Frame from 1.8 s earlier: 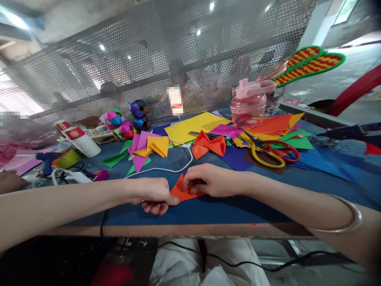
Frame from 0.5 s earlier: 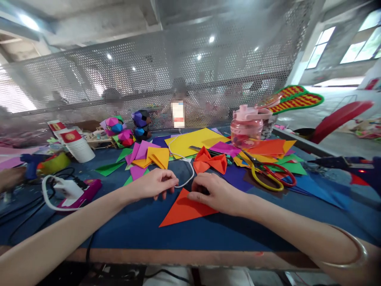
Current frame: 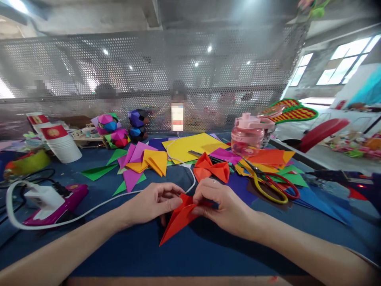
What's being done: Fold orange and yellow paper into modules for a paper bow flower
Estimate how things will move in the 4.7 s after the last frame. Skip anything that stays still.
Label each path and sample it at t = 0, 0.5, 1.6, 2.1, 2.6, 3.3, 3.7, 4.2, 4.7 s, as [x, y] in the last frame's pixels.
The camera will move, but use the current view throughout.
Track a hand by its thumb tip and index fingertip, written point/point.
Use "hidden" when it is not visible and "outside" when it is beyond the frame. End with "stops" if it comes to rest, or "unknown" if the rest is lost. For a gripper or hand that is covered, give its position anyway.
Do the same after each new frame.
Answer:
orange square of origami paper: [182, 215] [181, 203] [183, 193] [184, 215] [187, 219] [187, 222] stops
left hand: [186, 201]/[186, 197] [175, 189]/[176, 181] [171, 187]/[168, 179] [182, 261]/[190, 202] [175, 233]/[183, 232] [172, 212]/[177, 201] [177, 216]/[177, 220] [176, 216]/[176, 221] [176, 214]/[175, 223]
right hand: [193, 208]/[198, 209] [203, 203]/[198, 209] [202, 195]/[197, 200] [199, 213]/[195, 219] [200, 240]/[201, 239] [194, 214]/[201, 216] [196, 216]/[200, 217] [193, 217]/[205, 225] [194, 215]/[204, 224]

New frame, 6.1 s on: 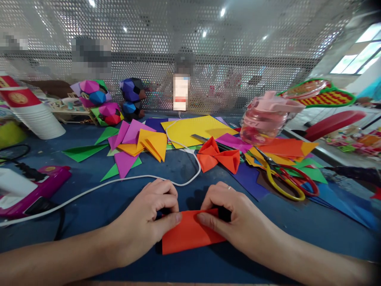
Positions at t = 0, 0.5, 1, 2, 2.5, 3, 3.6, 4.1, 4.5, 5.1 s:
left hand: [179, 212]/[171, 224] [175, 207]/[169, 223] [183, 226]/[191, 226] [169, 273]/[177, 263] [173, 271]/[183, 258] [171, 270]/[186, 256] [176, 271]/[194, 256] [147, 272]/[174, 250] outside/[170, 251] outside/[213, 257]
right hand: [200, 213]/[209, 221] [201, 214]/[208, 219] [203, 214]/[208, 219] [198, 221]/[197, 214] [201, 232]/[195, 202] [225, 228]/[205, 201] [215, 257]/[200, 265] [226, 262]/[200, 250] [224, 264]/[198, 248] [220, 266]/[202, 257]

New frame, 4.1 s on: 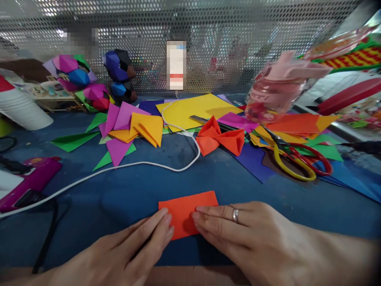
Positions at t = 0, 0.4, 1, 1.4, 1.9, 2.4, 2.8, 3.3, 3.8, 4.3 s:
orange square of origami paper: [188, 215] [188, 216] [190, 216] [190, 216] [194, 220] [189, 216] [190, 213] [200, 239] [198, 235] [196, 224]
left hand: [145, 256]/[172, 234] [144, 276]/[167, 237] [185, 284]/[212, 246] outside/[169, 244] [161, 212]/[181, 199] [189, 167]/[192, 177] [192, 173]/[194, 178] [206, 226]/[214, 198] [203, 255]/[220, 188] [202, 230]/[217, 173]
right hand: [227, 251]/[198, 235] [224, 253]/[197, 233] [220, 253]/[201, 242] [220, 256]/[199, 238] [206, 234]/[189, 199] [205, 224]/[188, 189] [214, 212]/[193, 199] [229, 213]/[208, 221] [230, 215]/[209, 222] [229, 218]/[198, 209]

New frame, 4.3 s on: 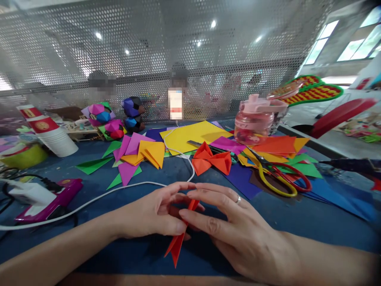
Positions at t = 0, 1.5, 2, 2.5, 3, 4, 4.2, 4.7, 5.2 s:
orange square of origami paper: [183, 228] [189, 206] [189, 214] [184, 223] [186, 217] [187, 221] stops
left hand: [188, 233]/[201, 189] [179, 210]/[190, 179] [169, 239]/[195, 213] [164, 256]/[181, 236] [173, 214]/[172, 213] [175, 213]/[174, 223] [175, 213]/[175, 222] [175, 216]/[177, 206] [174, 214]/[177, 200]
right hand: [209, 224]/[183, 214] [209, 218]/[193, 217] [209, 223]/[193, 222] [197, 240]/[196, 234] [191, 213]/[196, 201] [192, 213]/[199, 219] [191, 213]/[199, 219] stops

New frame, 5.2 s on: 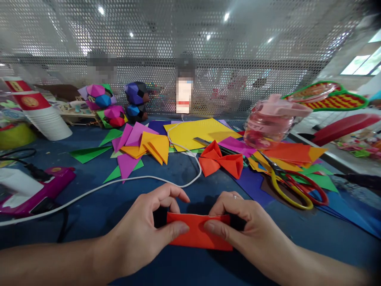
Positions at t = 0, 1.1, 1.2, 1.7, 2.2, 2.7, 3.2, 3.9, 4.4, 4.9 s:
orange square of origami paper: [198, 231] [195, 235] [195, 235] [196, 235] [195, 236] stops
left hand: [184, 221]/[187, 204] [177, 222]/[182, 229] [177, 220]/[183, 228] [176, 257]/[203, 256] [179, 272]/outside [173, 270]/[193, 270] [144, 271]/[184, 256] outside/[190, 271] outside/[177, 270] [172, 268]/[171, 275]
right hand: [202, 218]/[214, 231] [205, 219]/[213, 227] [205, 219]/[213, 227] [205, 219]/[211, 227] [205, 222]/[205, 219] [210, 248]/[192, 209] [230, 240]/[198, 217] [220, 281]/[187, 252] [232, 281]/[204, 252] [258, 274]/[230, 270]

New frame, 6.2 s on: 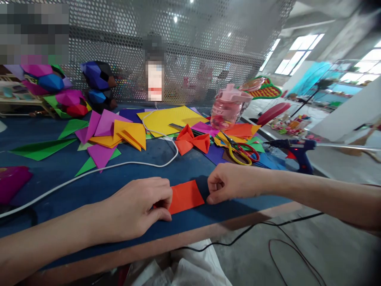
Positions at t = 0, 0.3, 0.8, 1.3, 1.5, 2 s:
left hand: [167, 209]/[160, 214] [169, 210]/[162, 213] [190, 210]/[165, 226] [201, 211]/[170, 226] [199, 215]/[168, 227] [182, 220]/[158, 232]
right hand: [208, 202]/[219, 201] [198, 207]/[198, 196] [202, 211]/[197, 195] stops

